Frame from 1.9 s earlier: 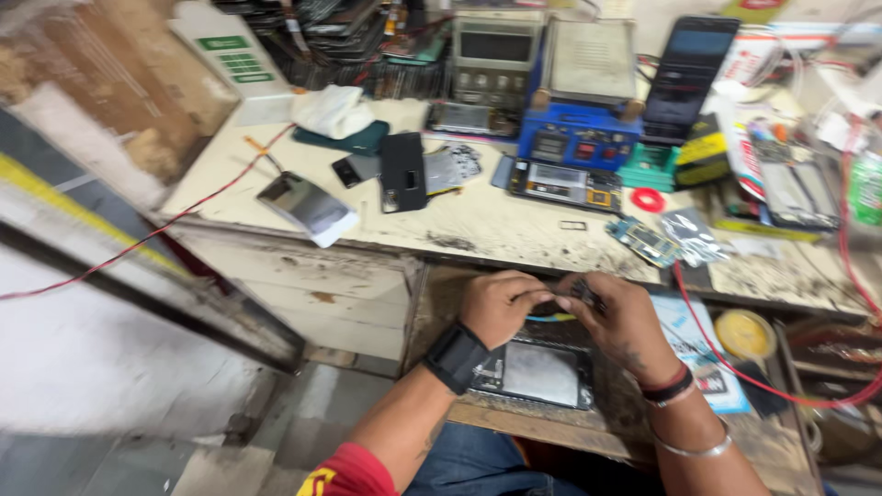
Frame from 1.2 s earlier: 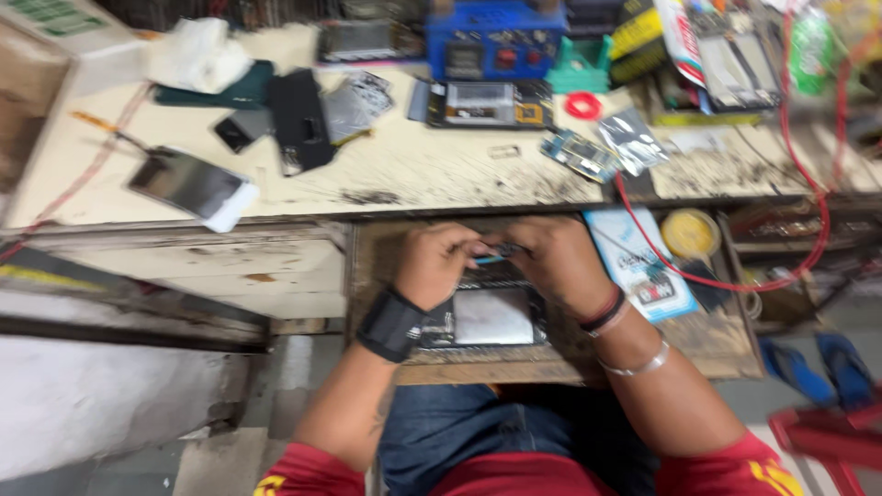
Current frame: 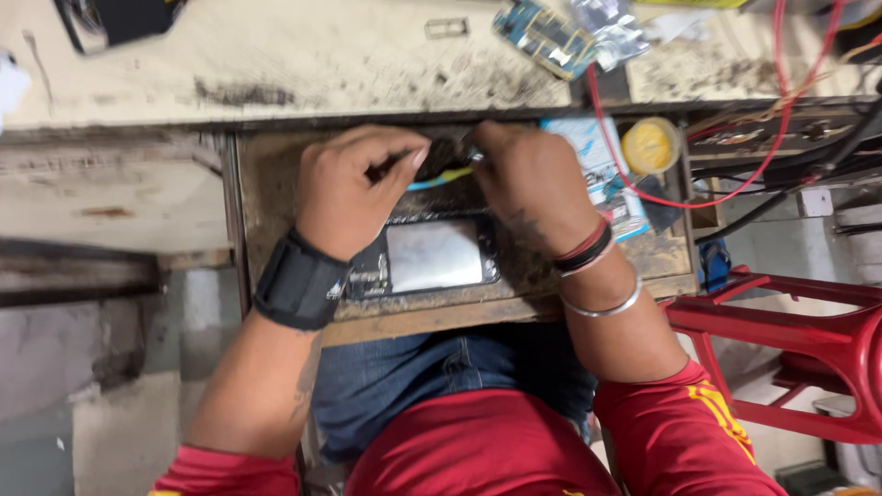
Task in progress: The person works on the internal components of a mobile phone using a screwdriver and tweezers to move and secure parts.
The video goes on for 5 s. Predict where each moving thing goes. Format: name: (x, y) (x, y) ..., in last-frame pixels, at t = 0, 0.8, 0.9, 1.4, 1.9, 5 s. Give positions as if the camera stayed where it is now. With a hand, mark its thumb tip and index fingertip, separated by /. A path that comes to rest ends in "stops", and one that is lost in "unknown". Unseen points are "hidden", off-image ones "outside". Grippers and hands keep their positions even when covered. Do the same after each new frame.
silver precision screwdriver with black cap: (475, 153) (515, 138) (517, 137) (516, 138) (514, 141) (412, 181)
right hand: (478, 162)/(482, 146) (502, 143)/(514, 127) (505, 143)/(516, 127) (502, 144)/(514, 126) (484, 143)/(526, 114) (395, 187)/(429, 151)

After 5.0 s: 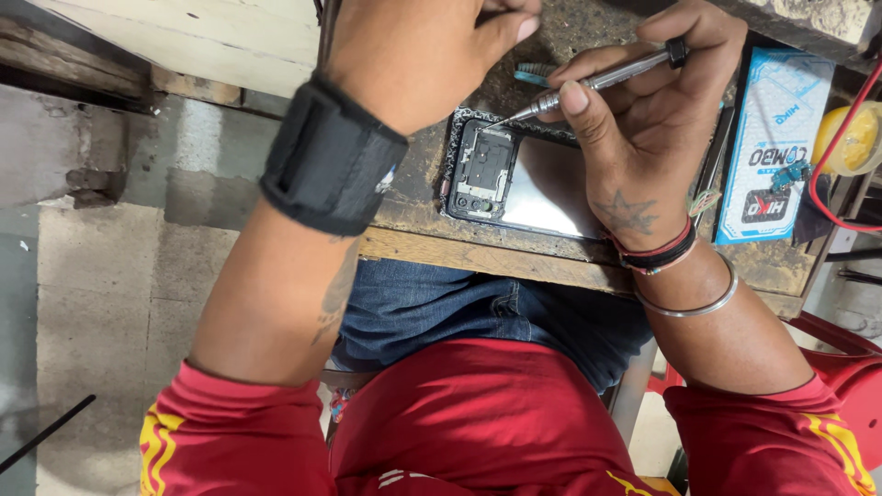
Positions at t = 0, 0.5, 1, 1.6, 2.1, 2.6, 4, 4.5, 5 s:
silver precision screwdriver with black cap: (595, 84) (598, 83) (601, 85) (601, 85) (608, 85) (627, 71) (655, 59) (658, 60) (659, 65)
right hand: (564, 84)/(650, 49) (565, 83)/(655, 49) (575, 88)/(658, 58) (573, 87)/(654, 60) (581, 85)/(663, 61) (599, 78)/(691, 38) (624, 61)/(723, 5) (632, 64)/(713, 26) (629, 71)/(701, 39)

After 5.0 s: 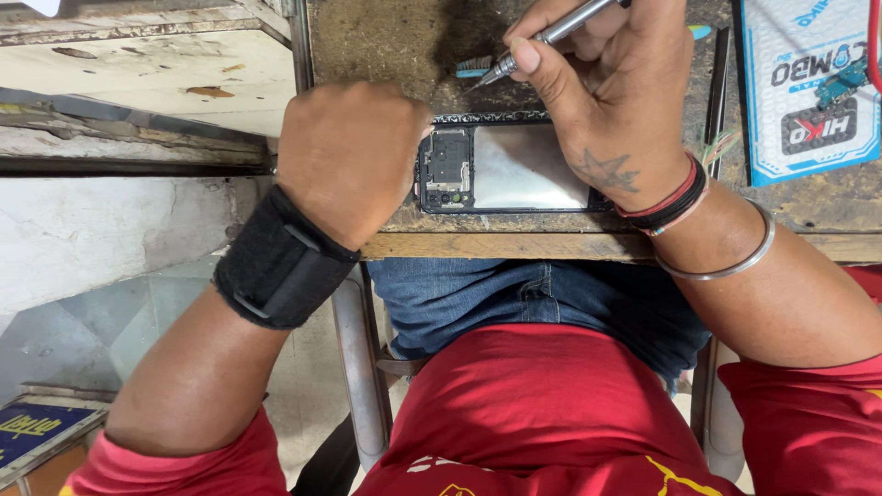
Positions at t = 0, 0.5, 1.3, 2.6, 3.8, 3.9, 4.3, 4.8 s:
silver precision screwdriver with black cap: (554, 34) (543, 39) (511, 77) (502, 101) (532, 57) stops
left hand: (404, 128)/(403, 133) (410, 138)/(403, 137) (413, 136)/(419, 118) (414, 136)/(418, 117) (434, 132)/(424, 129) (434, 132)/(424, 128) (435, 137)/(423, 129) (405, 99)/(397, 78)
right hand: (527, 50)/outside (509, 56)/(567, 2) (488, 90)/(546, 51) (485, 110)/(545, 89) (504, 57)/(568, 54) (503, 57)/(567, 54) (505, 55)/(565, 49) (498, 54)/(570, 42)

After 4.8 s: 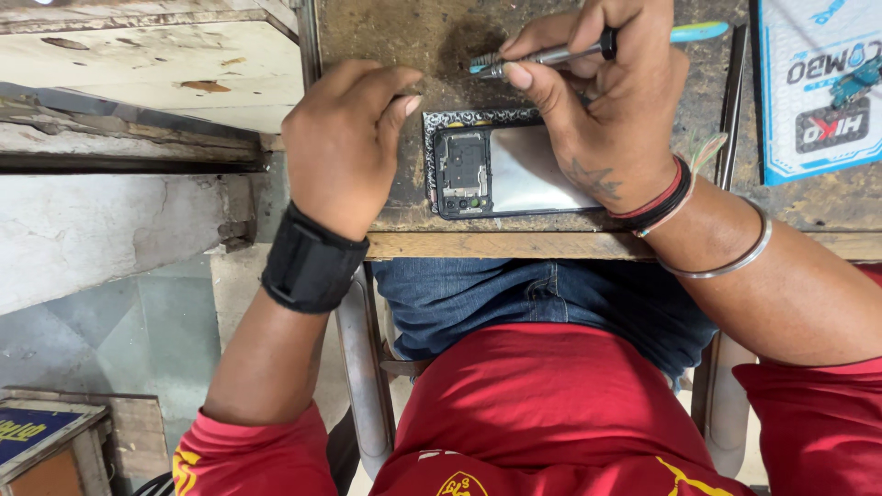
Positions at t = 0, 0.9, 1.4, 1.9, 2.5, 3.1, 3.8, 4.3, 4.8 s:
silver precision screwdriver with black cap: (549, 58) hidden hidden hidden (590, 46) (566, 65) (553, 86) (547, 98) (544, 93)
left hand: (418, 100)/(411, 79) (435, 63)/(424, 55) (442, 56)/(431, 38) (425, 49)/(438, 25) (476, 102)/(470, 43) (480, 113)/(472, 58) (484, 114)/(477, 62) (478, 109)/(478, 67) (480, 107)/(478, 60)

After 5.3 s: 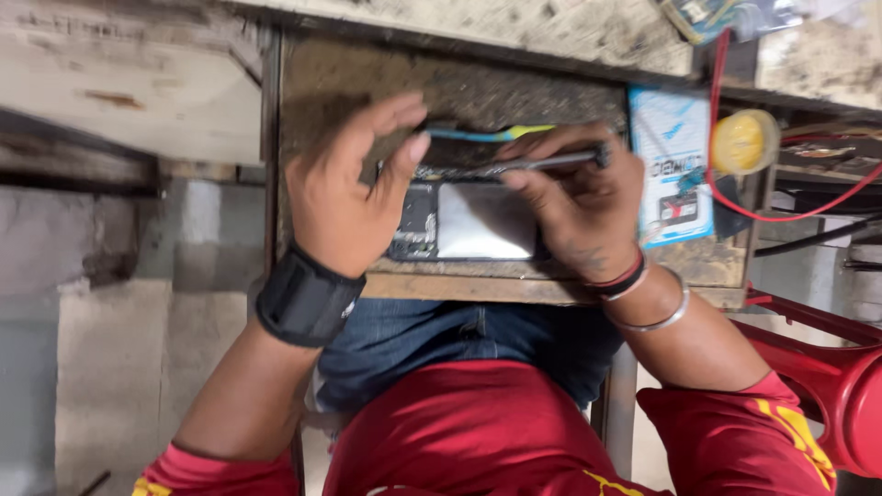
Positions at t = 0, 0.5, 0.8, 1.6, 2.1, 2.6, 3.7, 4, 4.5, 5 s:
silver precision screwdriver with black cap: (531, 165) (542, 143) (506, 134) (483, 138) (482, 138) (482, 137) (483, 148) (478, 151) (470, 165) (469, 166)
left hand: (423, 140)/(412, 101) (390, 126)/(388, 101) (382, 120)/(385, 99) (390, 117)/(385, 93) (392, 118)/(387, 93) (392, 119)/(387, 95) stops
right hand: (509, 174)/(537, 154) (513, 150)/(572, 114) (484, 149)/(553, 90) (458, 146)/(516, 88) (457, 148)/(514, 94) (457, 146)/(513, 95) (460, 158)/(514, 117) (457, 162)/(508, 122) (450, 170)/(497, 135) (449, 171)/(497, 137)

